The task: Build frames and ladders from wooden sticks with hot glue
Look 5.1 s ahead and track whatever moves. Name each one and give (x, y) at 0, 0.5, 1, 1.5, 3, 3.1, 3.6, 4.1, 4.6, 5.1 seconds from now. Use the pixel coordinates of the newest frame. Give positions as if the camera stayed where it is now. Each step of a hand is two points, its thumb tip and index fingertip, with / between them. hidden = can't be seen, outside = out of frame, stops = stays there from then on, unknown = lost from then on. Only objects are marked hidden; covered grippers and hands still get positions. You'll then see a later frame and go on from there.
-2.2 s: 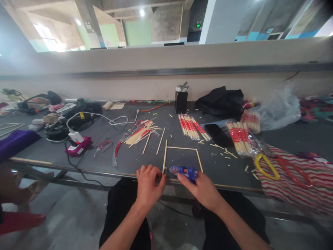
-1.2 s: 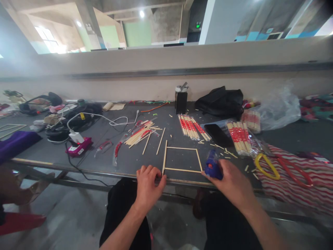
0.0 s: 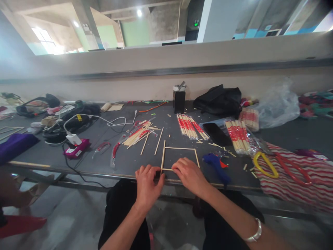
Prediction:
left hand: (161, 174)/(162, 173) (162, 174)/(162, 173) (160, 173)/(160, 174) (160, 172)/(160, 175) (160, 172)/(159, 176) (160, 172)/(159, 176) (160, 176)/(160, 179) (160, 175)/(160, 178) (160, 171)/(161, 177) (158, 170)/(161, 171)
right hand: (174, 169)/(174, 172) (174, 168)/(173, 172) (174, 169)/(173, 172) (173, 170)/(172, 172) (166, 157)/(164, 159) (165, 160)/(165, 162) (165, 163)/(166, 164) (165, 162)/(165, 163) (179, 146)/(177, 145) (177, 172)/(177, 173)

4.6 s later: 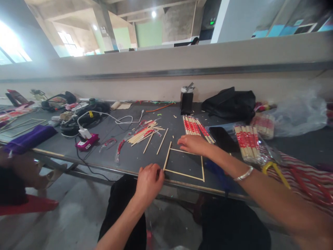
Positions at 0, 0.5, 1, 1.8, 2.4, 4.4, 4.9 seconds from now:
blue hot glue gun: (216, 171) (216, 171) (216, 171) (216, 171) (242, 168) hidden hidden
left hand: (161, 170)/(161, 176) (158, 168)/(161, 170) (160, 170)/(163, 172) (174, 160)/(176, 160) (194, 174)/(194, 178) stops
right hand: (182, 147)/(180, 146) (177, 173)/(177, 174) (177, 171)/(177, 174) (212, 173)/(209, 171) (232, 173)/(236, 160) unknown

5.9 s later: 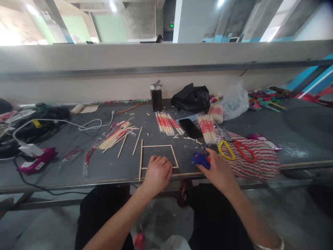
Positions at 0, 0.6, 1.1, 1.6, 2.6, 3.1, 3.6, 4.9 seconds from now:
blue hot glue gun: (201, 160) (187, 146) stops
left hand: (171, 167)/(170, 169) (170, 167)/(171, 169) (171, 167)/(171, 169) (171, 167)/(171, 169) (171, 167)/(171, 169) (171, 167)/(171, 168) (162, 162)/(164, 160) (142, 159)/(141, 156)
right hand: (197, 160)/(205, 148) (180, 161)/(174, 162) (179, 161)/(176, 162) (179, 161)/(175, 163) (177, 161)/(174, 163) (176, 161)/(173, 163) (178, 160)/(175, 159) (178, 159)/(175, 160)

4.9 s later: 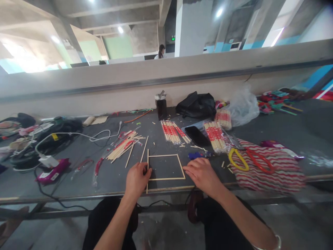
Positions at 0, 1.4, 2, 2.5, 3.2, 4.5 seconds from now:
left hand: (149, 169)/(149, 166) (149, 169)/(150, 167) (146, 167)/(150, 166) (142, 173)/(148, 166) (142, 189)/(146, 185) (133, 160)/(133, 156)
right hand: (186, 170)/(184, 171) (186, 170)/(183, 170) (187, 170)/(183, 170) (195, 167)/(190, 164) (210, 169)/(206, 164) (213, 167)/(209, 163)

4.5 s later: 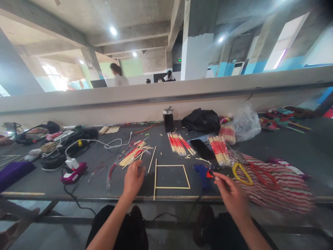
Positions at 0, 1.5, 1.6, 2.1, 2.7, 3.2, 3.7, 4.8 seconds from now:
blue hot glue gun: (203, 174) (216, 169) (212, 166) (206, 165) stops
left hand: (144, 167)/(143, 163) (179, 187)/(179, 189) (179, 187)/(179, 189) (191, 187)/(185, 187) (190, 187)/(187, 189) (189, 187)/(188, 190) (189, 187)/(190, 185) (190, 188)/(191, 184)
right hand: (218, 178)/(214, 174) (209, 171)/(207, 179) (205, 166)/(205, 177) (199, 165)/(200, 175) stops

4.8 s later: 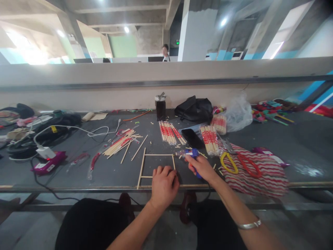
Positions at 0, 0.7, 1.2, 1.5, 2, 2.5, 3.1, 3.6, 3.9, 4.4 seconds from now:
blue hot glue gun: (192, 155) (192, 157) (193, 159) (193, 161) (196, 166) (197, 168) (196, 169) (197, 173) (197, 174) (198, 177)
left hand: (176, 177)/(178, 173) (176, 177)/(178, 174) (176, 177)/(177, 174) (175, 177)/(176, 174) (176, 177)/(175, 177) (170, 178)/(172, 177) stops
right hand: (186, 155)/(186, 165) (186, 157)/(187, 167) (187, 160)/(188, 169) (187, 161)/(188, 171) (190, 167)/(196, 182) (190, 169)/(195, 184) (190, 170)/(191, 182) (191, 175)/(193, 186) (191, 176)/(194, 187) (192, 179)/(199, 192)

